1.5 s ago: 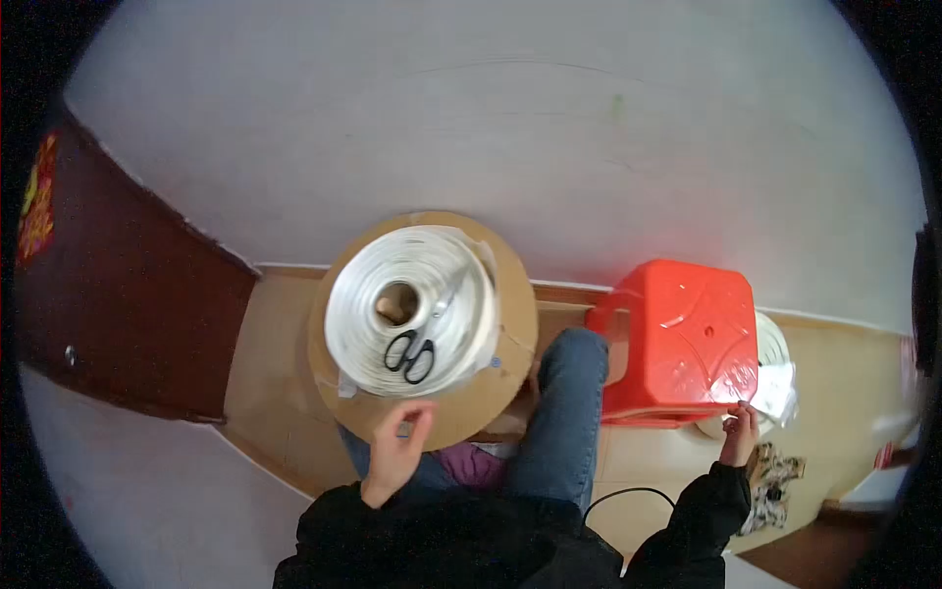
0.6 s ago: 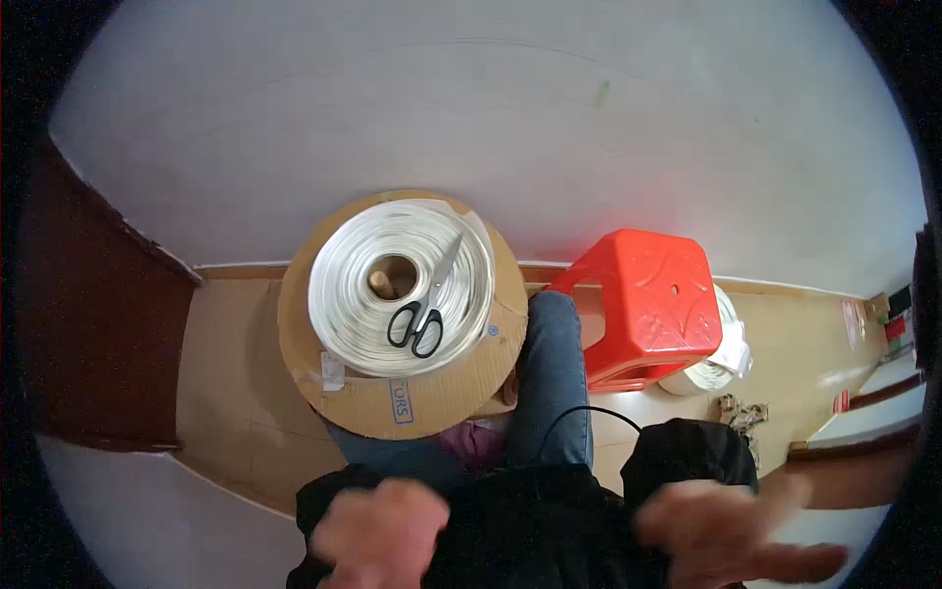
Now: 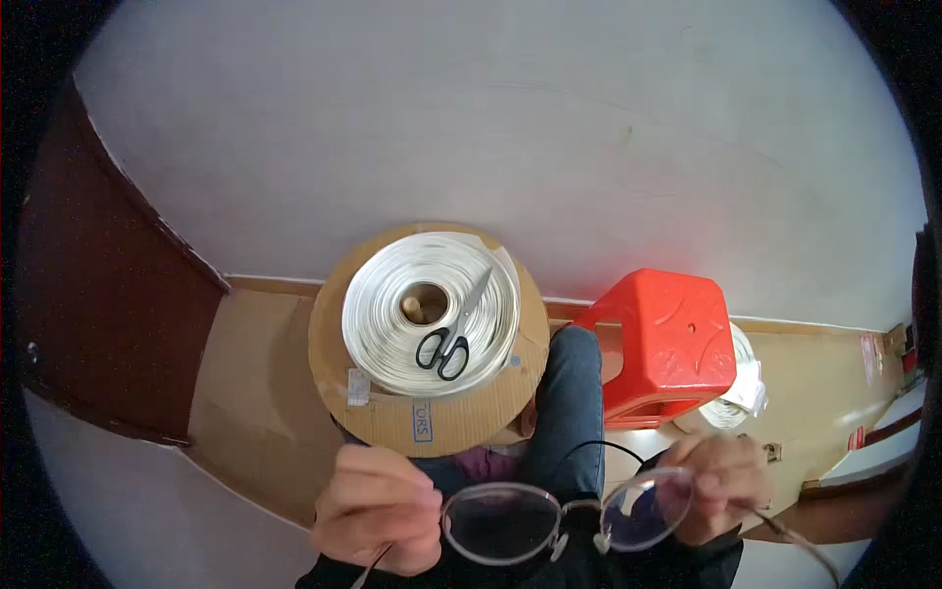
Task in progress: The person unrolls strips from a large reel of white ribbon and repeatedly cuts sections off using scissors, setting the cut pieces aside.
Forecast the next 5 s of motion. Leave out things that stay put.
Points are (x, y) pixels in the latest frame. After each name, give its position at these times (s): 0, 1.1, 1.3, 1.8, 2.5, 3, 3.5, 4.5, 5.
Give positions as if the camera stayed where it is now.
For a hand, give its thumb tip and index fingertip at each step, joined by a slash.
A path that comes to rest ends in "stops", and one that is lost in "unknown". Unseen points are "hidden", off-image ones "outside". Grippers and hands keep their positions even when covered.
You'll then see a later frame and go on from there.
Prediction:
black-handled scissors: (455, 328) (455, 328) (455, 328) (477, 312) (578, 381) (550, 366) (540, 370) (462, 430) (451, 424)
large reel of white ribbon: (428, 311) (428, 311) (428, 311) (432, 310) (429, 309) (430, 310) (401, 314) (404, 304) (405, 304)
left hand: (427, 503)/(429, 518) (418, 408)/(396, 382) (398, 382)/(360, 359) (457, 424)/(453, 410) (239, 411)/(219, 420) (491, 406)/(482, 408) (304, 452)/(302, 450) (378, 386)/(380, 387) (381, 385)/(384, 387)
right hand: (709, 508)/(712, 490) (625, 347)/(612, 331) (479, 334)/(474, 322) (484, 325)/(492, 307) (550, 417)/(553, 401) (530, 389)/(543, 386) (521, 394)/(534, 389) (454, 451)/(457, 462) (436, 445)/(447, 449)

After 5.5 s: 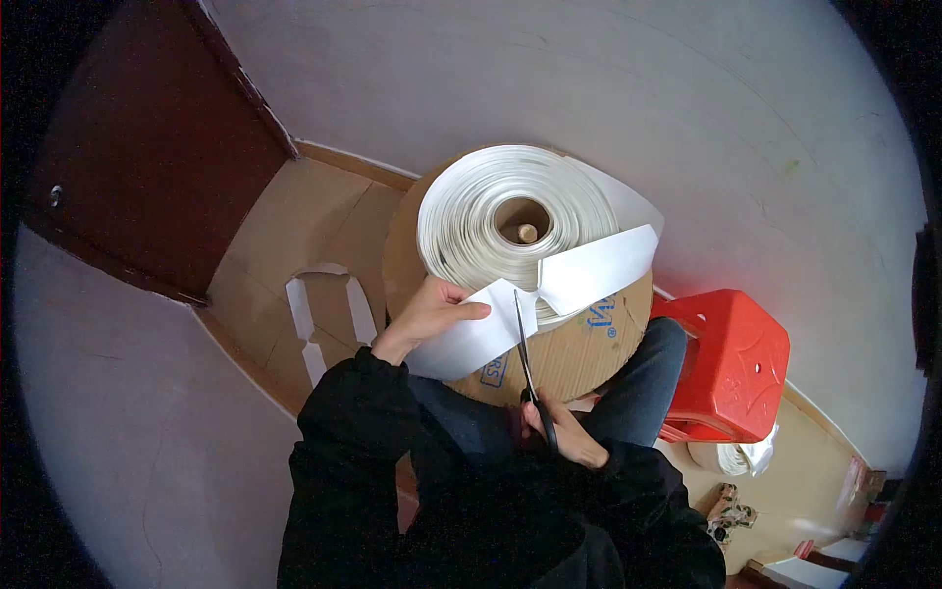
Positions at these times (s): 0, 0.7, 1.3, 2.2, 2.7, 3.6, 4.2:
black-handled scissors: (528, 380) (526, 379) (523, 376) (634, 364) (600, 367) (617, 368) (629, 371)
left hand: (484, 314)/(480, 320) (483, 314)/(480, 320) (486, 322)/(482, 327) (600, 266)/(592, 205) (424, 302)/(360, 280) (459, 321)/(420, 276) (343, 247)/(343, 238)
right hand: (525, 408)/(521, 410) (523, 408)/(525, 418) (520, 400)/(525, 418) (614, 379)/(590, 381) (583, 384)/(571, 391) (597, 381)/(585, 386) (597, 382)/(591, 381)

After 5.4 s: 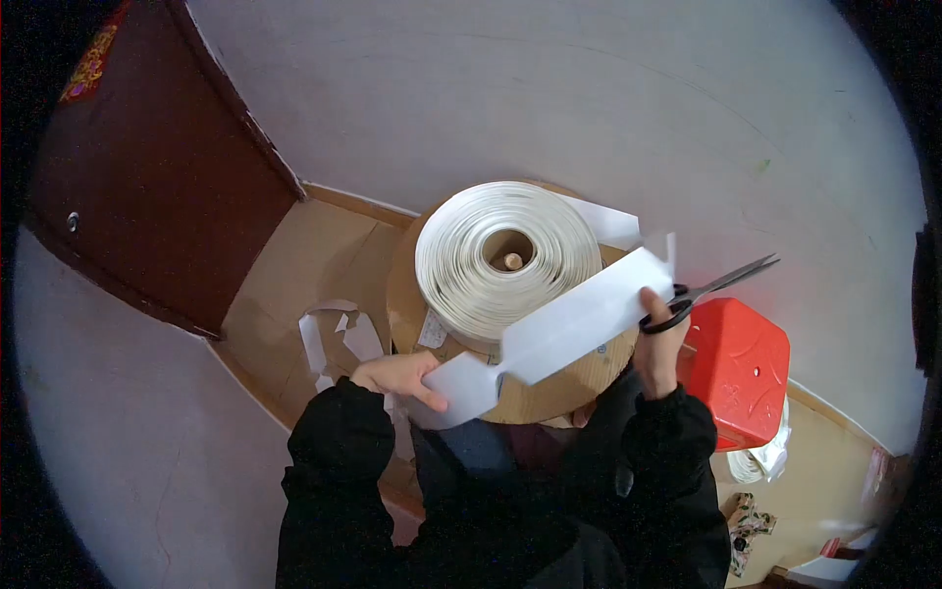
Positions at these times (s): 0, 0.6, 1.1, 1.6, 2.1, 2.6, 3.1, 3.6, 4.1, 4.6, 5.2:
black-handled scissors: (699, 292) (765, 287) (790, 267) (535, 409) (514, 416) (502, 402) (498, 395) (494, 386) (492, 386) (599, 421) (672, 400)
large reel of white ribbon: (508, 259) (505, 258) (503, 260) (507, 259) (502, 258) (503, 258) (503, 258) (504, 258) (504, 258) (506, 261) (479, 253)
cut white ribbon strip: hidden hidden hidden hidden hidden hidden hidden hidden (444, 351) (395, 363) hidden
left hand: (442, 410)/(455, 400) (380, 408)/(386, 403) (419, 298)/(424, 300) (469, 316)/(468, 323) stops
right hand: (644, 298)/(651, 281) (706, 280)/(710, 281) (748, 271)/(755, 280) (535, 436)/(531, 446) (505, 447)/(510, 461) (495, 428)/(499, 443) (491, 422)/(497, 438) (486, 409)/(494, 428) (484, 412)/(492, 428) (546, 461)/(561, 420) (656, 414)/(635, 389)

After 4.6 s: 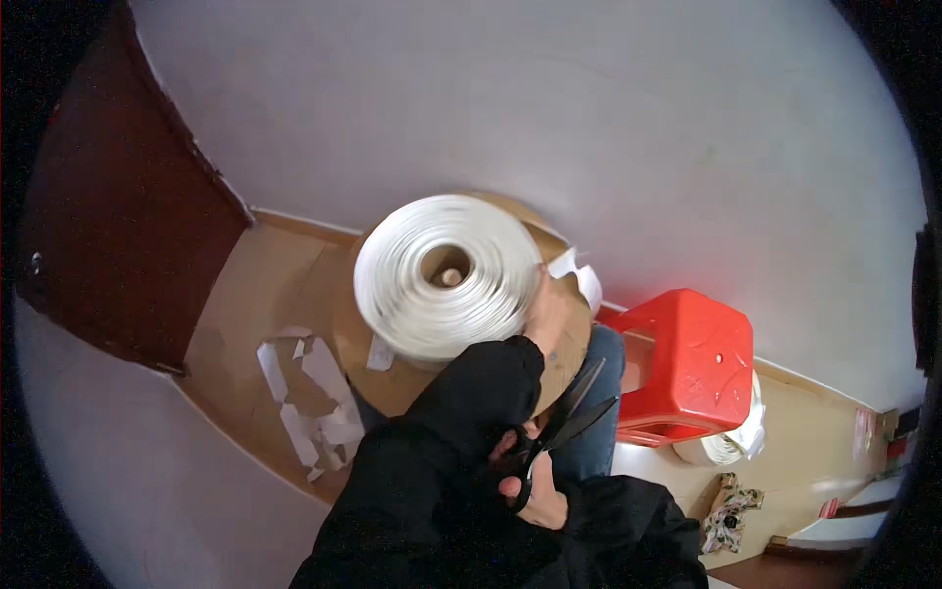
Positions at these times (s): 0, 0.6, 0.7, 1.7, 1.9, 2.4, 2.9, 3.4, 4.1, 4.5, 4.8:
black-handled scissors: (548, 434) (625, 404) (622, 403) (575, 391) (580, 390) (560, 383) (541, 378) (547, 382) (573, 370) (559, 385) (574, 384)
large reel of white ribbon: (447, 275) (422, 269) (447, 270) (449, 277) (446, 279) (442, 290) (454, 274) (449, 280) stops
left hand: (566, 308)/(579, 286) (549, 232)/(547, 210) (540, 196)/(538, 163) (322, 366)/(305, 363) (452, 385)/(419, 395) (427, 396)/(423, 397) (370, 397)/(368, 374) (434, 423)/(422, 414) (307, 429)/(304, 422) (342, 386)/(340, 353) (493, 384)/(479, 379)
right hand: (497, 480)/(509, 436) (608, 422)/(586, 395) (593, 431)/(579, 401) (540, 416)/(545, 407) (547, 410)/(549, 404) (535, 396)/(547, 396) (517, 397)/(529, 398) (513, 400)/(511, 386) (536, 383)/(544, 381) (532, 399)/(536, 400) (543, 398)/(544, 400)

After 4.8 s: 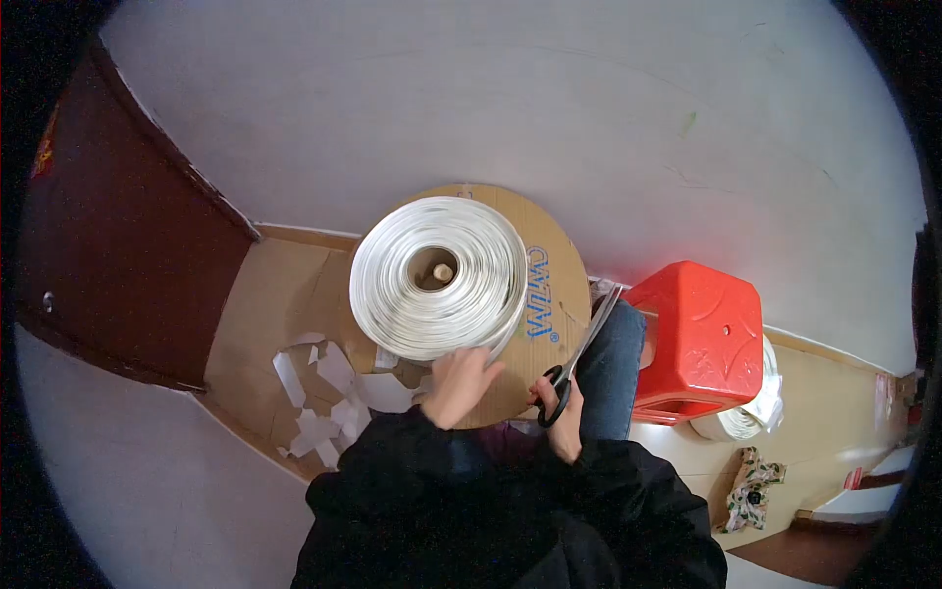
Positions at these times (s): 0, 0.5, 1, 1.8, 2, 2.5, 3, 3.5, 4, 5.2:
black-handled scissors: (571, 365) (507, 404) (492, 438) (483, 425) (483, 423) (480, 409) (478, 406) (558, 382) stops
cut white ribbon strip: hidden hidden hidden hidden hidden hidden (406, 393) (335, 426) hidden hidden
left hand: (490, 371)/(477, 367) (403, 381)/(400, 381) (406, 379)/(407, 385) (404, 385)/(402, 392) (404, 385)/(403, 391) (404, 386)/(404, 391) (396, 391)/(395, 395) (525, 335)/(513, 312) (290, 308)/(258, 311) (430, 396)/(415, 389)
right hand: (540, 382)/(542, 383) (501, 428)/(489, 440) (493, 470)/(491, 475) (478, 452)/(480, 458) (480, 453)/(486, 459) (478, 438)/(486, 448) (477, 436)/(487, 445) (535, 413)/(525, 408) (536, 408)/(529, 409) (541, 398)/(531, 404)

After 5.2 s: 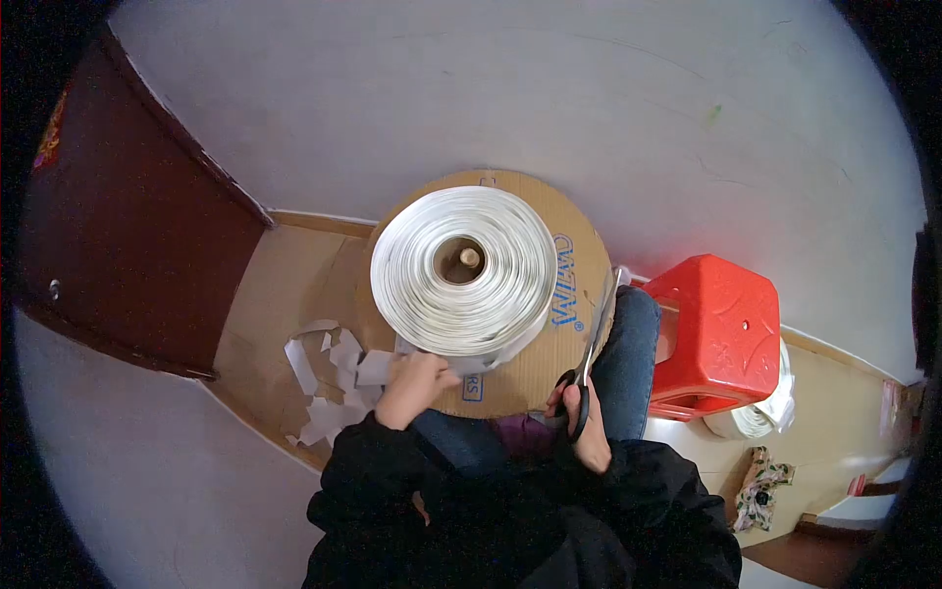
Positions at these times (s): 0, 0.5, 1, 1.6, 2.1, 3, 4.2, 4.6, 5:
black-handled scissors: (586, 365) (592, 362) (578, 363) (507, 417) (479, 438) (477, 434) (493, 404) (564, 396) (559, 386)
left hand: (452, 384)/(436, 376) (321, 392)/(315, 393) (461, 372)/(445, 361) (408, 375)/(406, 377) (406, 385)/(406, 392) (406, 387)/(399, 400) (401, 354)/(371, 323) (514, 305)/(510, 296) (371, 327)/(303, 311)
right hand: (570, 386)/(557, 392) (574, 382)/(565, 388) (563, 385)/(552, 397) (504, 454)/(501, 457) (475, 476)/(476, 477) (472, 473)/(481, 470) (476, 454)/(488, 447) (535, 438)/(526, 416) (536, 423)/(526, 412)

